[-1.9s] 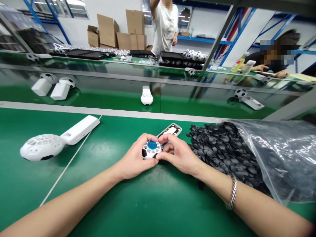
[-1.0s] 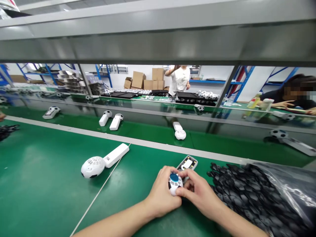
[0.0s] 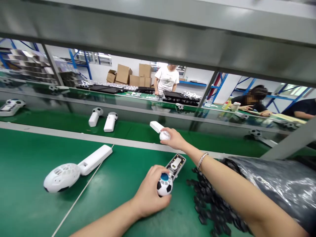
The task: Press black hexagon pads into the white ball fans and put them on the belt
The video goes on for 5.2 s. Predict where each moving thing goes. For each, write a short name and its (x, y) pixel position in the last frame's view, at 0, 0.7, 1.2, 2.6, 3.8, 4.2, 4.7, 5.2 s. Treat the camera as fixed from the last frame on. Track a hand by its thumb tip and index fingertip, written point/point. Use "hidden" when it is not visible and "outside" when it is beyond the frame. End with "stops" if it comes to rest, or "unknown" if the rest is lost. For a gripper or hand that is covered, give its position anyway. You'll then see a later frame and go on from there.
white ball fan with blue centre and open handle: (169, 177) (171, 201) (176, 199) (169, 204) (160, 200) (161, 200) (161, 199) (161, 197)
white ball fan with white grille: (160, 131) (146, 146) (136, 159) stops
black pad: hidden hidden hidden hidden (162, 210) (162, 208) (163, 206) (163, 203)
left hand: (165, 195)/(171, 175) (166, 225)/(171, 188) (167, 213)/(168, 185) (158, 217)/(161, 183) (161, 212)/(161, 182) (161, 211)/(160, 182) (162, 209)/(159, 182) (161, 205)/(158, 180)
right hand: (163, 141)/(162, 130) (146, 163)/(145, 145) (174, 161)/(173, 154) (180, 186)/(177, 186) (165, 209)/(164, 209) (164, 208)/(159, 189) (165, 206)/(160, 190) (165, 201)/(161, 189)

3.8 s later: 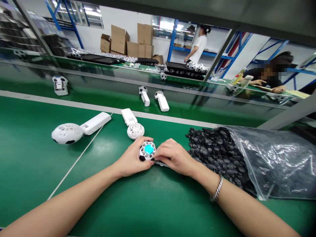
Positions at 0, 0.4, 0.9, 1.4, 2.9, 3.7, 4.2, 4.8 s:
right hand: (156, 158)/(155, 159) (156, 158)/(152, 146) (156, 157)/(153, 147) (156, 154)/(154, 146) (157, 157)/(154, 155) (155, 158)/(151, 139) stops

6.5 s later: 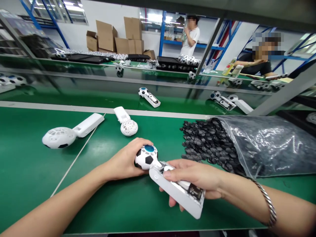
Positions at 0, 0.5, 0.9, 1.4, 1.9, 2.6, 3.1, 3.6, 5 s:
white ball fan with blue centre and open handle: (165, 176) (155, 180) (150, 167) (137, 156) (154, 86) (155, 81) stops
white ball fan with white grille: (126, 122) (126, 122) (126, 122) (126, 122) (126, 122) (142, 137) (152, 139) (150, 142) (145, 147)
black pad: hidden hidden hidden hidden hidden hidden hidden (174, 141) (153, 152)
left hand: (150, 172)/(154, 146) (148, 182)/(158, 162) (150, 183)/(156, 161) (149, 168)/(152, 147) (113, 133)/(121, 113) (148, 144)/(143, 135) (159, 148)/(151, 134) (154, 152)/(151, 131) (146, 150)/(158, 136)
right hand: (163, 175)/(162, 180) (153, 176)/(159, 165) (152, 176)/(159, 164) (158, 176)/(157, 160) (152, 101)/(157, 95) (191, 149)/(183, 145) (184, 143)/(182, 148) (177, 141)/(173, 142) (184, 138)/(186, 135)

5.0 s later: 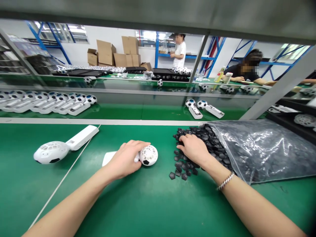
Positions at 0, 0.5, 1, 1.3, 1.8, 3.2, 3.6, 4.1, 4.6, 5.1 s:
white ball fan with white grille: (138, 157) (142, 150) (142, 150) (141, 150) (142, 149) (145, 148) (145, 149) stops
black pad: (146, 162) (143, 158) (143, 157) (142, 158) (141, 156) hidden hidden hidden hidden hidden
black pad: hidden hidden hidden (152, 159) (151, 158) (145, 161) (144, 162) (143, 163) (142, 162) hidden
black pad: hidden hidden hidden hidden hidden (172, 150) (165, 151) (157, 156) (154, 161) (153, 161)
left hand: (139, 160)/(151, 145) (136, 153)/(152, 143) (140, 158)/(151, 144) (153, 164)/(151, 144) (152, 160)/(151, 144) (149, 165)/(153, 145) (148, 168)/(154, 146) (146, 168)/(153, 148) (151, 167)/(154, 149) (150, 164)/(155, 151)
right hand: (178, 145)/(179, 142) (172, 147)/(171, 149) (160, 161)/(154, 161) (156, 160)/(150, 159) (154, 157)/(152, 146) (173, 151)/(172, 149) (168, 150)/(167, 153) (162, 157)/(155, 156) (157, 160)/(155, 162) (152, 161)/(158, 156)

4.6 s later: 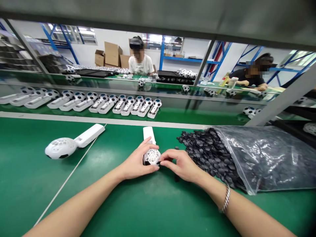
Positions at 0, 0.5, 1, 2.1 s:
left hand: (156, 168)/(159, 150) (155, 165)/(160, 153) (158, 174)/(160, 154) (147, 165)/(153, 149)
right hand: (162, 162)/(160, 163) (157, 162)/(162, 158) (187, 144)/(184, 144) (166, 154)/(164, 155)

